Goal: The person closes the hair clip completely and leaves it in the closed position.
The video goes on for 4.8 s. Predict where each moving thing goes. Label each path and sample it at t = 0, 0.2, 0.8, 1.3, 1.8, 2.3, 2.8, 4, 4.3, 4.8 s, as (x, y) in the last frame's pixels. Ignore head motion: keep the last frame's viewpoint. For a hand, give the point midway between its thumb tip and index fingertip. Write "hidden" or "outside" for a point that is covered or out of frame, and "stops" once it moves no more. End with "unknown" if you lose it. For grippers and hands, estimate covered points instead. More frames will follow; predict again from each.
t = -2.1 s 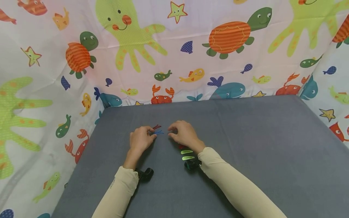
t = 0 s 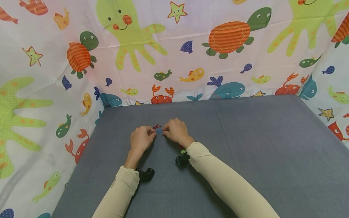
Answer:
blue snap hair clip: (159, 131) (160, 130) (164, 129) (169, 130) (173, 130) (177, 129) (181, 129) (184, 134) stops
left hand: (157, 132) (158, 132) (163, 131) (168, 131) (172, 131) (176, 129) (180, 130) (184, 135) stops
right hand: (164, 131) (165, 131) (169, 128) (174, 130) (177, 131) (180, 130) (184, 127) (187, 135) stops

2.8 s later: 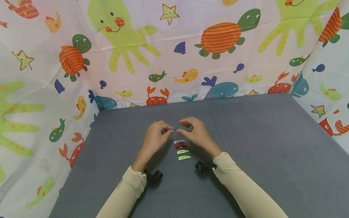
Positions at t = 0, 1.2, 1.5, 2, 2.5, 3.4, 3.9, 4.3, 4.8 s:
blue snap hair clip: (176, 130) (179, 134) (179, 135) (178, 137) (179, 138) (180, 137) (178, 132) stops
left hand: (175, 130) (179, 135) (179, 136) (179, 137) (179, 138) (180, 137) (180, 133) stops
right hand: (179, 127) (182, 135) (182, 136) (182, 137) (182, 138) (184, 137) (184, 134) stops

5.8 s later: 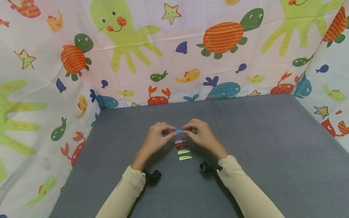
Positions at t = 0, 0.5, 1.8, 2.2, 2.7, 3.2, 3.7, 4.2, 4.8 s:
left hand: (178, 132) (178, 133) (177, 137) (177, 137) (177, 137) (177, 137) (177, 137) (172, 132) (160, 127)

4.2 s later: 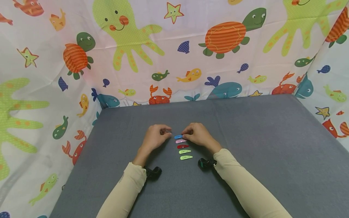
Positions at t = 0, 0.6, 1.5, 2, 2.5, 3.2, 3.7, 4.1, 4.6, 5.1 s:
red snap hair clip: (154, 128) (154, 128) (154, 128) (153, 128) (153, 127) (153, 128) (154, 128) (154, 127) (157, 127) (163, 127)
left hand: (173, 132) (161, 127) (153, 128) (153, 129) (153, 128) (153, 129) (153, 129) (153, 129) (156, 129) (162, 128)
right hand: (184, 135) (183, 133) (176, 129) (169, 127) (163, 127) (159, 126) (159, 126) (159, 126) (162, 127) (168, 128)

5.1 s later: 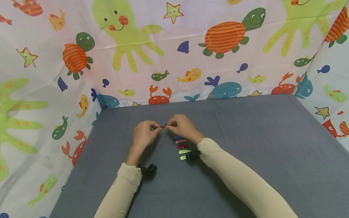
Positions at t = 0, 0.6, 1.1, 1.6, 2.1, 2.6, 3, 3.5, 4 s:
red snap hair clip: (163, 127) (172, 128) (176, 129) (177, 129) (178, 130) (179, 131) (180, 133) stops
left hand: (162, 128) (170, 130) (174, 131) (175, 131) (177, 131) (179, 132) (179, 134) stops
right hand: (168, 128) (176, 131) (180, 131) (182, 130) (182, 131) (183, 131) (185, 133) stops

